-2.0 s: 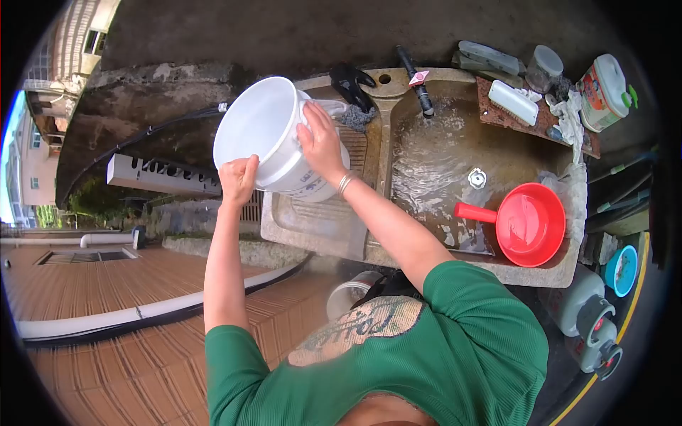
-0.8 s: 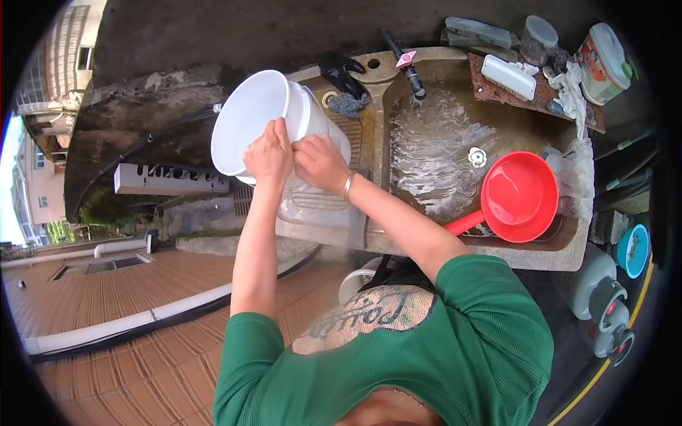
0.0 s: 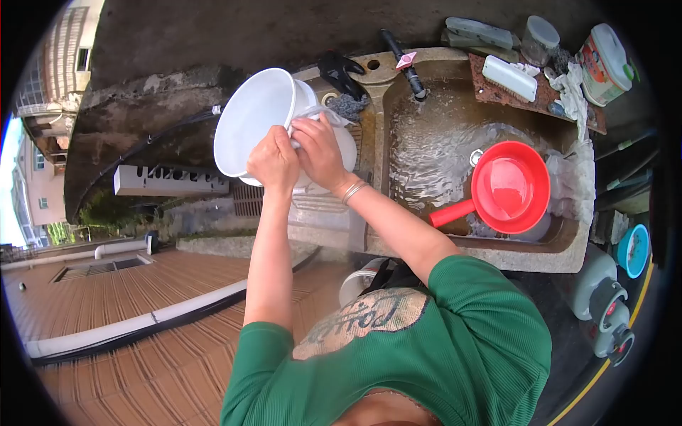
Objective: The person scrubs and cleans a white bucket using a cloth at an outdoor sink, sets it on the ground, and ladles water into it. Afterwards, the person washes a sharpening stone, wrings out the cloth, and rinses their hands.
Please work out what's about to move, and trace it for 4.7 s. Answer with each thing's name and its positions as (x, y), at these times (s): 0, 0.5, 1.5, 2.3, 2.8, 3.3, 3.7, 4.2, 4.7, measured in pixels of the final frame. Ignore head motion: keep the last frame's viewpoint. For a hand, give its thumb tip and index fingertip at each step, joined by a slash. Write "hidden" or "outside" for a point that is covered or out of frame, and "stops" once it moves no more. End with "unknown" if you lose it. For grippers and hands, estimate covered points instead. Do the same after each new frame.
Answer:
white plastic bucket: (281, 130) (286, 131) (285, 122) (280, 125) (287, 127) (282, 131) (280, 134) (280, 128) (295, 117)
white cleaning cloth: (325, 117) (317, 94) (305, 78) (278, 63) (338, 116) (414, 122) (375, 118) (267, 114) (249, 59)
left hand: (280, 128)/(285, 132) (282, 129)/(285, 140) (274, 130)/(273, 139) (261, 146)/(257, 167) (266, 145)/(260, 167) (263, 146)/(264, 156) (230, 160)/(211, 157) (241, 156)/(218, 156) (241, 157)/(213, 161)
right hand: (299, 146)/(296, 132) (291, 73)/(289, 74) (314, 87)/(305, 81) (272, 52)/(273, 59) (317, 125)/(322, 117) (417, 131)/(425, 130) (377, 108)/(372, 103) (261, 122)/(267, 110) (242, 67)/(252, 59)

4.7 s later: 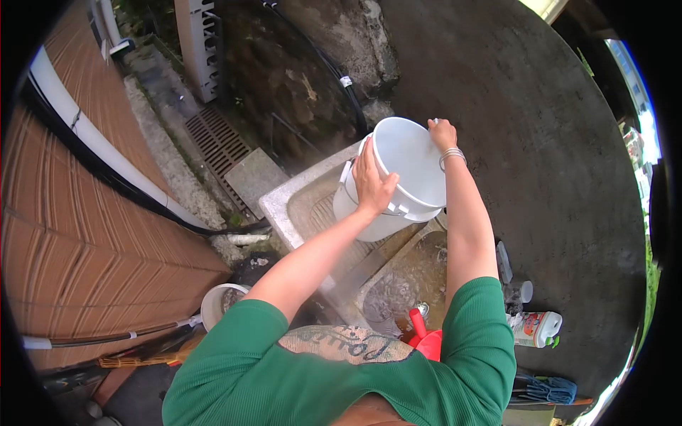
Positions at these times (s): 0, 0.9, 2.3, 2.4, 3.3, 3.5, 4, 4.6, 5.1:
white cleaning cloth: (436, 124) (463, 195) (420, 259) (407, 252) (372, 174) (357, 136) (376, 117) (390, 198) (334, 185)
left hand: (393, 175)/(368, 138) (393, 172)/(366, 136) (421, 246)/(431, 251) (410, 241)/(416, 247) (380, 187)/(366, 169) (364, 147)/(358, 132) (383, 127)/(382, 120) (390, 209)/(388, 198) (343, 189)/(334, 182)
right hand: (429, 120)/(434, 124) (490, 197)/(478, 193) (433, 246)/(430, 252) (423, 239)/(418, 245) (407, 177)/(407, 191) (406, 176)/(407, 190) (405, 174)/(407, 189) stops

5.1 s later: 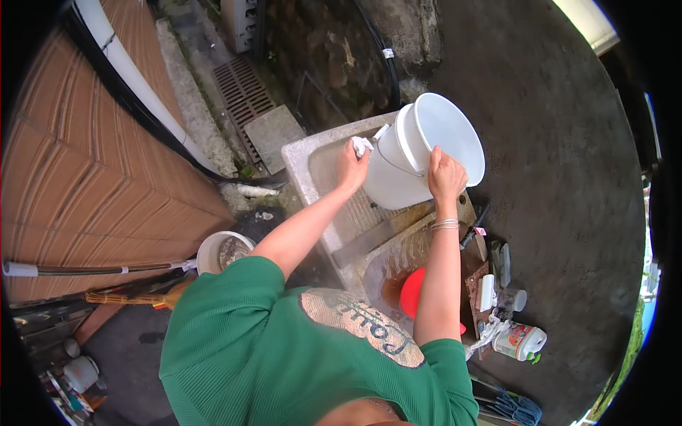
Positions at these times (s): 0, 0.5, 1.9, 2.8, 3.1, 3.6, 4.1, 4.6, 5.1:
white cleaning cloth: (361, 146) (381, 130) (370, 151) (361, 165) (406, 193) (392, 202) (373, 139) (365, 165) (439, 240)
left hand: (370, 152)/(361, 143) (378, 122)/(377, 123) (384, 160)/(380, 156) (373, 169)/(365, 164) (398, 188)/(401, 187) (383, 178)/(396, 178) (373, 139)/(370, 134) (370, 168)/(363, 163) (442, 236)/(444, 236)
right hand: (437, 147)/(435, 160) (436, 149)/(436, 163) (439, 149)/(439, 164) (439, 146)/(438, 161) (438, 146)/(438, 162) (441, 146)/(440, 161) (439, 144)/(438, 161) (440, 145)/(439, 157) (432, 239)/(443, 228)

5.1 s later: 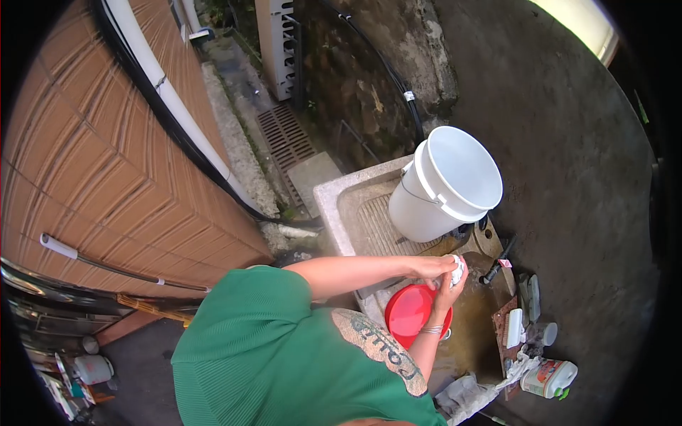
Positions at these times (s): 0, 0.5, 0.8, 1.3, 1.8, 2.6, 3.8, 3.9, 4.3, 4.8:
white plastic bucket: (444, 184) (451, 187) (453, 189) (456, 195) (466, 196) (430, 194) (434, 189) stops
white cleaning cloth: (456, 269) (456, 299) (449, 327) (493, 263) (487, 207) (472, 201) (482, 206) (479, 219) (446, 240) (456, 283)
red plastic ladle: (417, 316) (419, 324) (421, 326) (455, 390) stops
left hand: (457, 264)/(461, 266) (474, 215)/(460, 202) (474, 217)/(460, 204) (484, 210)/(462, 202) (483, 210)/(471, 203) (400, 209)/(394, 197) (418, 201)/(410, 196) (418, 193)/(411, 189) (411, 189)/(405, 183) (410, 186)/(404, 181)
right hand: (449, 268)/(461, 258) (453, 299)/(464, 293) (438, 311)/(442, 306) (500, 261)/(506, 255) (491, 203)/(487, 197) (471, 196)/(462, 193) (470, 200)/(474, 195) (461, 210)/(473, 207) (447, 235)/(447, 237) (450, 268)/(455, 266)

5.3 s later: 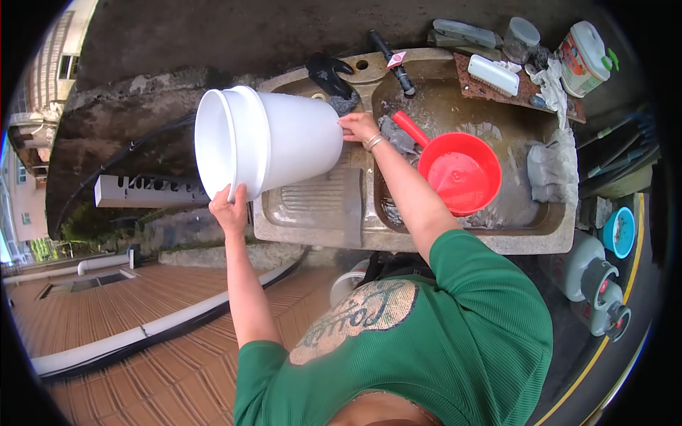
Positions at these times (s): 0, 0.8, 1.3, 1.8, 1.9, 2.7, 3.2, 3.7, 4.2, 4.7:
white plastic bucket: (266, 142) (267, 140) (264, 135) (261, 133) (261, 132) (257, 133) (283, 109) stops
white cleaning cloth: (396, 135) (402, 136) (368, 142) (265, 110) (258, 122) (308, 122) (345, 146) (412, 152) (392, 170) (415, 169)
left hand: (241, 186)/(236, 187) (239, 184)/(233, 185) (237, 175)/(232, 176) (227, 162)/(224, 163) (226, 161)/(225, 164) (233, 169)/(228, 169) (281, 121)/(265, 123) (322, 146)/(304, 132) (390, 151)/(405, 153) (404, 162)/(418, 169)
right hand: (338, 121)/(337, 122) (389, 149)/(388, 139) (354, 123)/(356, 124) (268, 108)/(271, 91) (256, 144)/(261, 119) (290, 90)/(288, 84) (349, 144)/(350, 133) (424, 163)/(432, 144) (388, 169)/(389, 163) (419, 146)/(416, 152)

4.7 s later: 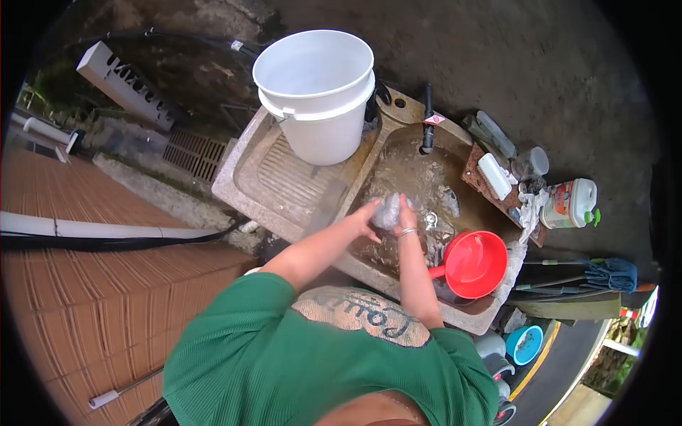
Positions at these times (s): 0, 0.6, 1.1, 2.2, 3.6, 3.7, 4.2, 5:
white cleaning cloth: (388, 211) (388, 217) (390, 218) (365, 216) (385, 224) (398, 237) (436, 246) (409, 232)
left hand: (383, 200)/(388, 212) (379, 204)/(371, 202) (395, 206)/(404, 209) (361, 202)/(375, 203) (393, 210)/(406, 217) (401, 208)/(415, 216) (445, 227)/(453, 236) (418, 236)/(411, 235)
right hand: (402, 195)/(394, 198) (411, 206)/(403, 207) (405, 199)/(415, 201) (415, 179)/(421, 177) (381, 223)/(392, 225) (377, 228)/(389, 231) (456, 238)/(454, 236) (425, 233)/(415, 232)

